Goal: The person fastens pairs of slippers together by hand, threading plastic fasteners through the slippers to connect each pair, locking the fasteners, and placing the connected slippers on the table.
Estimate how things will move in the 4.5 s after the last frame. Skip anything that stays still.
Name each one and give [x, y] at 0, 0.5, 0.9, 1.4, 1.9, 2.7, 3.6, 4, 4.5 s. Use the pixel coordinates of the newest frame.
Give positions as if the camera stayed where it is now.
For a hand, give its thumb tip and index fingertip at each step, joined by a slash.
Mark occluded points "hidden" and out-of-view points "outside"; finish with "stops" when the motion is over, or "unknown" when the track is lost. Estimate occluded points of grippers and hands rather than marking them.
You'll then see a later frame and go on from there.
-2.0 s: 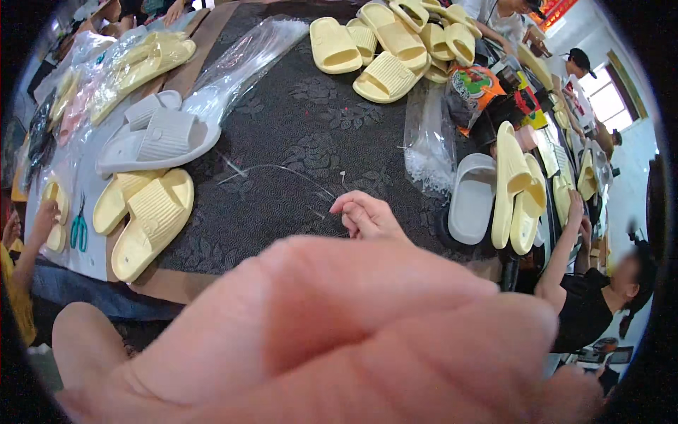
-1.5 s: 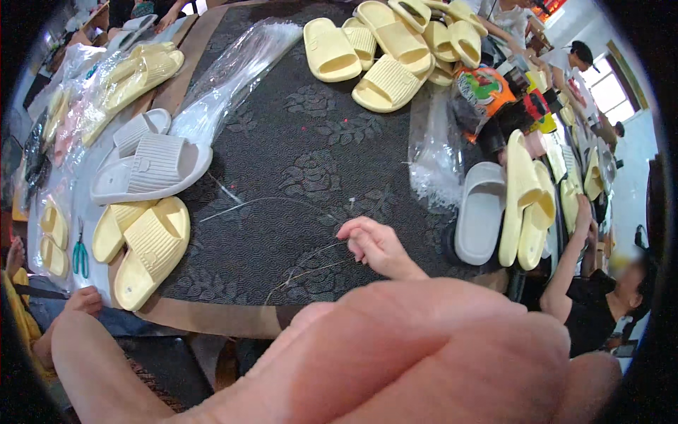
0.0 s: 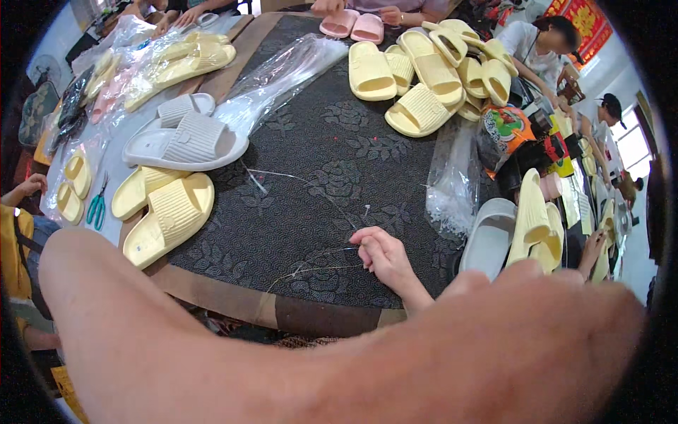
light gray slipper: [186, 145] [186, 145] [186, 145] [186, 145] [186, 145] [186, 145] [203, 133] [201, 145] [213, 146]
light gray slipper: [180, 109] [180, 109] [180, 109] [180, 109] [180, 109] [180, 109] [180, 109] [188, 115] [201, 106]
clear plastic fasteners: [334, 204] [343, 214] [324, 198] [326, 196] [300, 176] [328, 199] [327, 195] [325, 197] [340, 208]

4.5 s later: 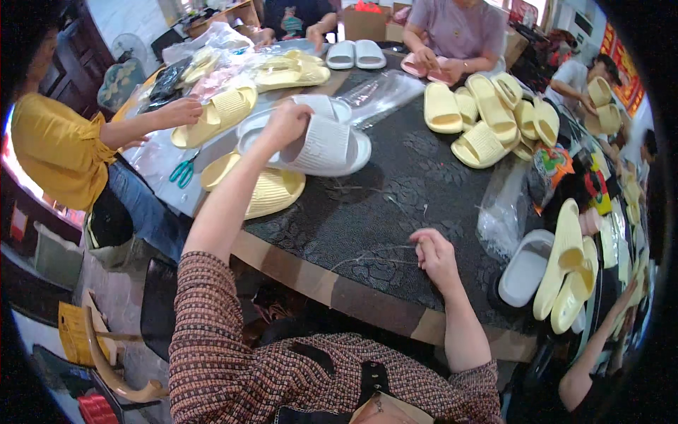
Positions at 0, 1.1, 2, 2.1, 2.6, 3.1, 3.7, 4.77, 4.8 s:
light gray slipper: [309, 146] [398, 224] [421, 243] stops
light gray slipper: [307, 110] [381, 189] [377, 222] stops
clear plastic fasteners: [408, 212] [491, 214] [439, 223] [427, 228] [424, 228] [404, 263] [362, 300] hidden hidden
clear plastic fastener: hidden hidden hidden hidden [413, 229] [389, 261] [358, 286] [368, 253] [371, 248]
left hand: [304, 118]/[311, 115] [377, 202]/[379, 180] [410, 230]/[425, 214] [420, 226]/[438, 210] [397, 229]/[406, 224] [373, 266]/[375, 263] [338, 283]/[338, 281] [370, 260]/[365, 261] [374, 255]/[369, 256]
right hand: [422, 236]/[414, 240] [496, 225]/[486, 217] [446, 230]/[437, 228] [436, 235]/[430, 232] [428, 240]/[424, 234] [420, 264]/[420, 256] [385, 297]/[382, 288] [411, 248]/[409, 240] [418, 241]/[415, 233]

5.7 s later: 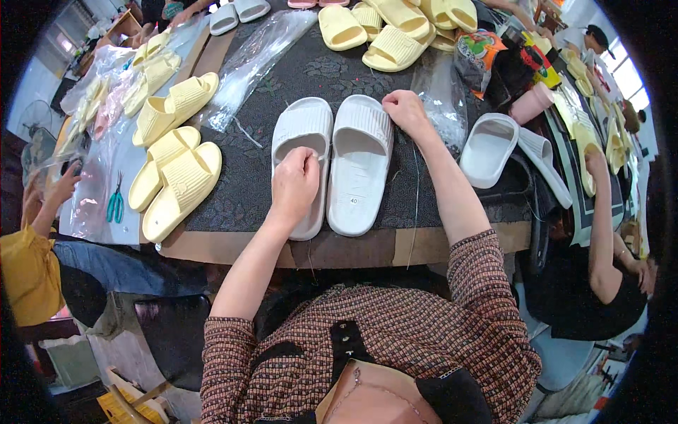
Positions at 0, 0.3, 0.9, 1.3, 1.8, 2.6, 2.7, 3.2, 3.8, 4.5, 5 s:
clear plastic fasteners: [417, 170] [414, 168] [406, 171] [400, 173] [392, 175] [390, 183] [392, 183] [393, 183] [362, 71] hidden hidden
clear plastic fastener: [315, 154] [305, 136] [287, 104] [284, 103] [332, 78] [344, 95] [346, 95] [344, 99] [338, 87] [342, 107] [341, 106]
left hand: [312, 159]/[313, 157] [320, 158]/[318, 146] [340, 163]/[322, 139] [342, 158]/[321, 140] [306, 166]/[303, 153] [341, 104]/[341, 99] [339, 106]/[339, 101] [338, 102]/[336, 101] [330, 95]/[333, 99] [334, 113]/[336, 117] [333, 110]/[336, 112]
right hand: [386, 103]/[386, 103] [370, 84]/[367, 81] [305, 104]/[307, 101] [295, 108]/[306, 111] [336, 88]/[334, 96] [346, 102]/[338, 106] [347, 100]/[338, 105] [349, 102]/[347, 92] stops

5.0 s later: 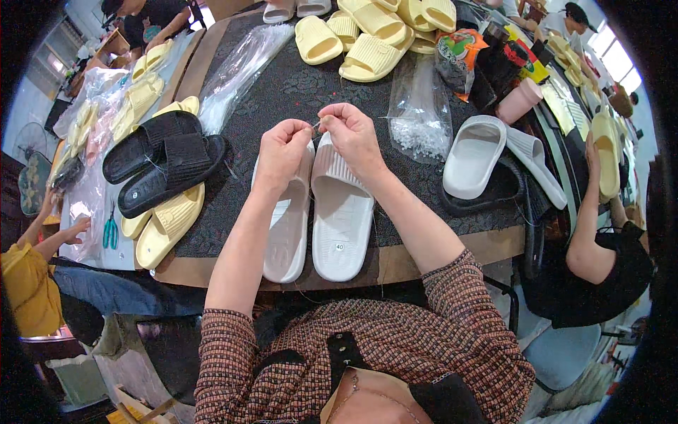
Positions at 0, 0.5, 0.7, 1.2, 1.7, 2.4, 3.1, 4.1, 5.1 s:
clear plastic fasteners: hidden hidden [373, 206] [374, 208] [368, 163] [357, 97] [358, 96] [349, 98] [344, 95]

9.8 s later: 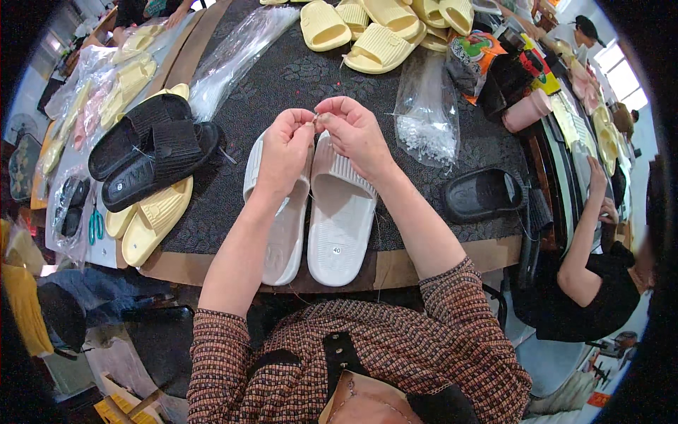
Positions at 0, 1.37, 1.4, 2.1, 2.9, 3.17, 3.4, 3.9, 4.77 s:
light gray slipper: [342, 210] [342, 210] [342, 210] [379, 199] [549, 181] [551, 193] [545, 201] stops
light gray slipper: [284, 210] [284, 210] [284, 210] [315, 195] [498, 186] [492, 170] [471, 172] [476, 171] [476, 171]
clear plastic fasteners: [341, 83] [411, 91] [411, 97] hidden hidden hidden hidden [403, 211] [362, 241]
clear plastic fastener: [316, 119] [355, 143] [355, 143] [355, 143] hidden hidden hidden hidden hidden
black slipper: [136, 130] [136, 130] [136, 130] [136, 130] [136, 130] [136, 130] [136, 130] [139, 131] [166, 137]
black slipper: [160, 164] [160, 164] [160, 164] [160, 164] [160, 164] [160, 164] [160, 164] [169, 158] [178, 206]
left hand: [309, 125]/[314, 121] [250, 134]/[254, 129] [250, 136]/[254, 131] [276, 151]/[281, 148] [282, 149]/[288, 145] [280, 153]/[286, 150] [236, 140]/[237, 133] [157, 137]/[144, 127] [216, 143]/[200, 146]
right hand: [323, 115]/[319, 108] [411, 95]/[403, 85] [418, 100]/[410, 88] [363, 203]/[349, 180] [538, 187]/[534, 168] [537, 192]/[533, 172] [497, 184]/[488, 160] [429, 218]/[420, 201] [386, 238]/[371, 228]

